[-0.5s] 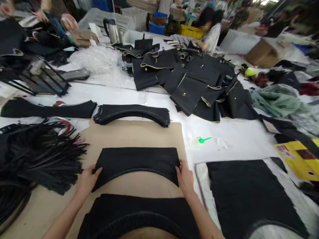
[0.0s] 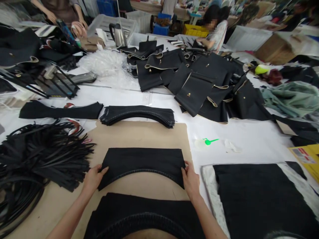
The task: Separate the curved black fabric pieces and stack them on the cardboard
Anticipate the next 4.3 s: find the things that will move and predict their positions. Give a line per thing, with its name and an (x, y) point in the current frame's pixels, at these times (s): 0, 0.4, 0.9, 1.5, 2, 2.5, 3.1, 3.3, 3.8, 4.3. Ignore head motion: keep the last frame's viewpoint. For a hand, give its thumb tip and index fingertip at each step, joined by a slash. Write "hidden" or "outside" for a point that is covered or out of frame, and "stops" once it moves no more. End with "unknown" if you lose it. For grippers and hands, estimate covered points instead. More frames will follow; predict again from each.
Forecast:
curved black fabric piece: (145, 204) (145, 204) (145, 204) (145, 204) (147, 212) (148, 210) (149, 209) (150, 210) (168, 185) hidden
left hand: (106, 167)/(102, 171) (104, 168)/(101, 172) (103, 168)/(99, 167) (107, 183)/(111, 179) outside outside/(109, 237) outside/(108, 234) outside/(110, 233) outside/(114, 229) (124, 237)/(127, 234)
right hand: (184, 168)/(184, 162) (180, 167)/(183, 163) (180, 168)/(180, 167) (167, 182)/(165, 179) (123, 227)/(122, 228) (124, 227)/(122, 230) (122, 225)/(120, 225) (122, 220)/(120, 223) (173, 196)/(176, 199) unknown

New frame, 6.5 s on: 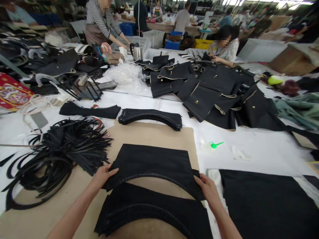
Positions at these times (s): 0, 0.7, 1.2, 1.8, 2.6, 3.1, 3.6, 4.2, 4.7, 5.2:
stack of curved black fabric pieces: (155, 153) (155, 153) (155, 153) (155, 153) (155, 153) (158, 159) (152, 160) (152, 160) (156, 161) (209, 214)
left hand: (121, 169)/(120, 168) (124, 161)/(121, 163) (119, 162)/(115, 165) (119, 163)/(115, 166) (119, 163)/(116, 164) (119, 160)/(116, 158) (123, 159)/(119, 160) (123, 158)/(120, 159) (125, 160)/(121, 157) (170, 197)/(165, 183)
right hand: (195, 176)/(194, 179) (189, 172)/(191, 171) (188, 172)/(191, 170) (187, 171)/(191, 169) (189, 173)/(192, 168) (188, 166)/(193, 163) (190, 166)/(192, 164) (190, 166)/(191, 164) (196, 168)/(196, 170) outside

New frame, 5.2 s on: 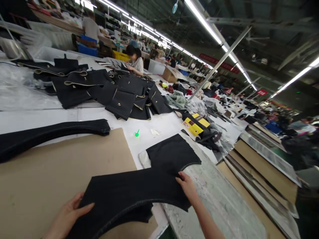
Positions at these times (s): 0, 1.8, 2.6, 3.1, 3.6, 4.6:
stack of curved black fabric pieces: (137, 186) (187, 176) (175, 180) (171, 176) (175, 179) (184, 172)
left hand: (93, 200)/(88, 193) (186, 192)/(178, 190) unknown

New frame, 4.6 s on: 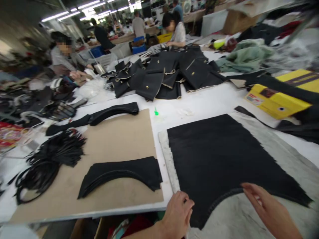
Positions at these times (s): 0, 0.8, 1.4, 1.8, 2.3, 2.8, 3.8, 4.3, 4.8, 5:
curved black fabric piece: (122, 167) (122, 167) (118, 169) (116, 168) (102, 150) (109, 140) (111, 139) stops
left hand: (187, 212)/(193, 208) (109, 192)/(119, 180) (115, 190)/(126, 179) (121, 189)/(128, 181) (79, 166)/(81, 165) (72, 159)/(71, 157) (94, 170)/(97, 165) (99, 184)/(108, 173) stops
right hand: (241, 192)/(240, 187) (130, 182)/(129, 181) (134, 173)/(132, 174) (124, 156)/(124, 159) (94, 139)/(96, 139) (124, 137)/(118, 135) (125, 155)/(127, 155) (124, 173)/(123, 173) (122, 172)/(121, 172) (121, 170)/(121, 172)

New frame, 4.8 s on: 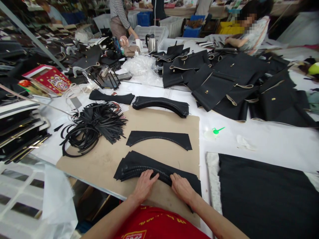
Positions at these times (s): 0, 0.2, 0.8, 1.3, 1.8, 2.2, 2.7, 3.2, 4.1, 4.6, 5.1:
curved black fabric piece: (160, 169) (161, 169) (161, 155) (158, 152) (159, 155) (160, 157) (158, 141) (158, 135) (161, 137) (156, 139) (159, 132)
left hand: (150, 182)/(159, 175) (150, 182)/(160, 175) (154, 184)/(161, 176) (134, 161)/(134, 156) (137, 152)/(135, 149) (135, 153)/(133, 151) (130, 140)/(129, 140) (132, 138)/(131, 138) (131, 140)/(129, 139) unknown
right hand: (175, 183)/(172, 181) (176, 182)/(173, 181) (177, 157)/(175, 158) (185, 165)/(178, 160) (184, 167)/(183, 160) (197, 170)/(194, 165) (191, 145)/(192, 142) (187, 139)/(189, 134) (185, 140)/(189, 137) (190, 137)/(190, 132) (189, 141)/(186, 139)

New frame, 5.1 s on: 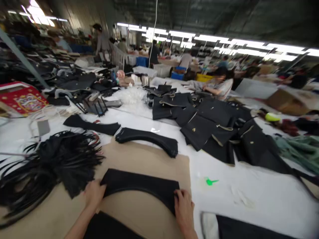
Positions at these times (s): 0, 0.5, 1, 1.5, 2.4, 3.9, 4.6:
curved black fabric piece: (141, 185) (143, 187) (141, 187) (139, 192) stops
curved black fabric piece: outside outside outside outside outside outside (142, 212)
left hand: (104, 188)/(102, 190) (102, 187)/(100, 184) (110, 191)/(115, 185) outside outside outside outside
right hand: (179, 202)/(175, 197) (176, 202)/(174, 196) (178, 203)/(175, 193) outside outside outside outside

